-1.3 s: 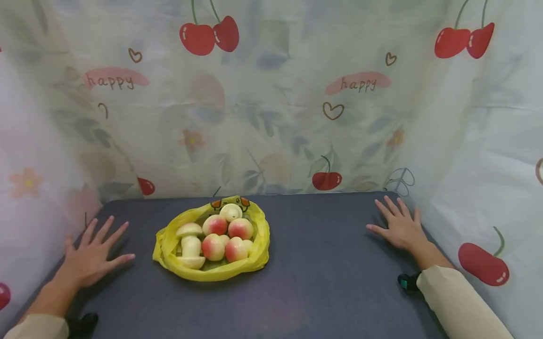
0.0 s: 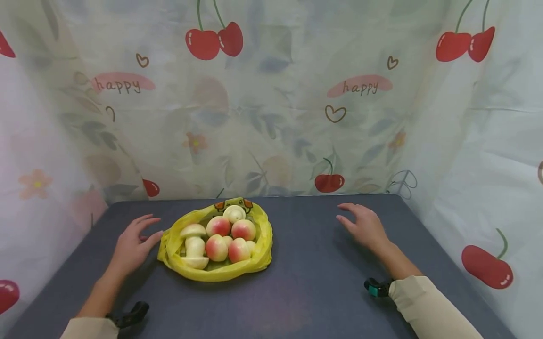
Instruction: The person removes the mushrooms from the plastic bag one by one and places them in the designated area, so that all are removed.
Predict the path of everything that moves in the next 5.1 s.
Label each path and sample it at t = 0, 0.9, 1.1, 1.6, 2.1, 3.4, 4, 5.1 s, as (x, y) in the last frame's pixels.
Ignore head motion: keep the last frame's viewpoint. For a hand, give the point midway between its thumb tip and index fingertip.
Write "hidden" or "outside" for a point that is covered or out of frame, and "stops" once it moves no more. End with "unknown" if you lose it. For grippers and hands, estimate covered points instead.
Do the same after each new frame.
red-capped toy mushroom: (244, 230) (244, 230) (244, 230) (244, 230) (244, 230) (241, 230) (244, 225) (273, 210)
left hand: (166, 223) (182, 227) (184, 228) (184, 234) stops
right hand: (336, 211) (292, 202) (284, 199) (259, 197) (244, 206) (241, 229) (242, 220) (273, 208)

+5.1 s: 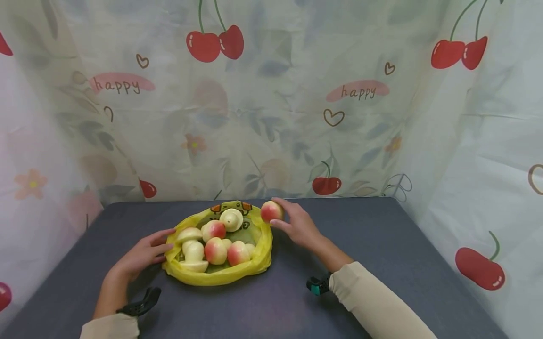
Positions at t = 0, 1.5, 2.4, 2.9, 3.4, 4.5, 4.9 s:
red-capped toy mushroom: (271, 212) (282, 208) stops
red-capped toy mushroom: (240, 252) (240, 252) (240, 252) (240, 252) (240, 252) (243, 251) (261, 247)
right hand: (271, 210) (280, 205) (280, 205) (268, 218) (248, 234) (243, 247) (262, 244)

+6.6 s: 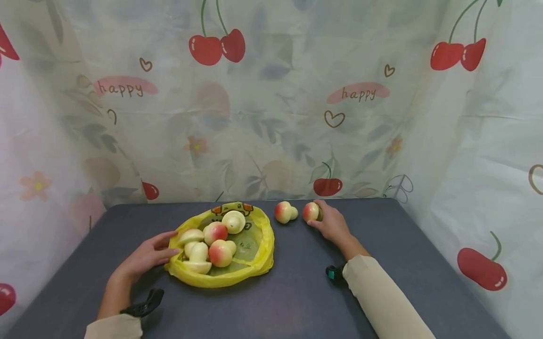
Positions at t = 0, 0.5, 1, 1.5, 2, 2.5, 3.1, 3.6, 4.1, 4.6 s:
right hand: (310, 210) (307, 205) (307, 199) (293, 176) (273, 171) (257, 182) (239, 205) (233, 212) (234, 213) (237, 216)

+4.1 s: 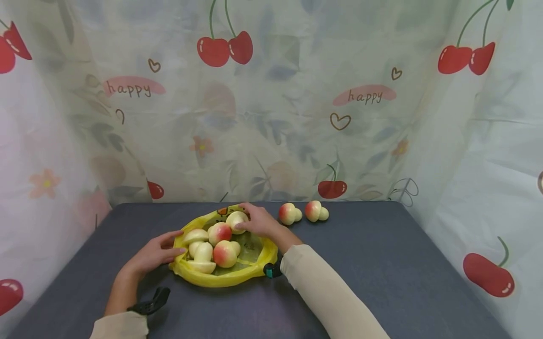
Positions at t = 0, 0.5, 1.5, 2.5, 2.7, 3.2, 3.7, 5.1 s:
tan flat-capped toy mushroom: (237, 222) (238, 226) (240, 225) (261, 211) (272, 208) (302, 199) (329, 199) (343, 209)
right hand: (238, 214) (241, 216) (237, 216) (260, 207) (271, 205) (300, 197) (326, 197) (340, 207)

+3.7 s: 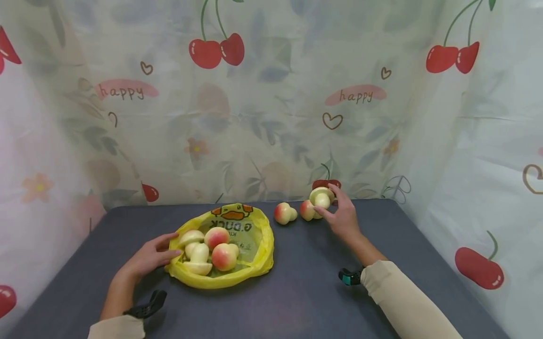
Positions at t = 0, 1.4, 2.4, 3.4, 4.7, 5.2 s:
tan flat-capped toy mushroom: (322, 198) (337, 207) stops
right hand: (320, 195) (334, 205) (332, 208) (321, 198) (249, 229) (235, 241)

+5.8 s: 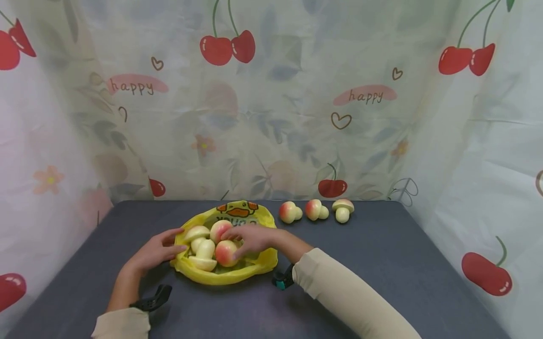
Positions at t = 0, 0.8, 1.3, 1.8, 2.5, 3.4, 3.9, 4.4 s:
red-capped toy mushroom: (227, 253) (235, 252) (249, 230) (274, 209) (304, 194) (345, 191) (365, 199) (368, 209)
right hand: (228, 247) (232, 247) (246, 229) (270, 209) (301, 193) (341, 189) (361, 196) (365, 205)

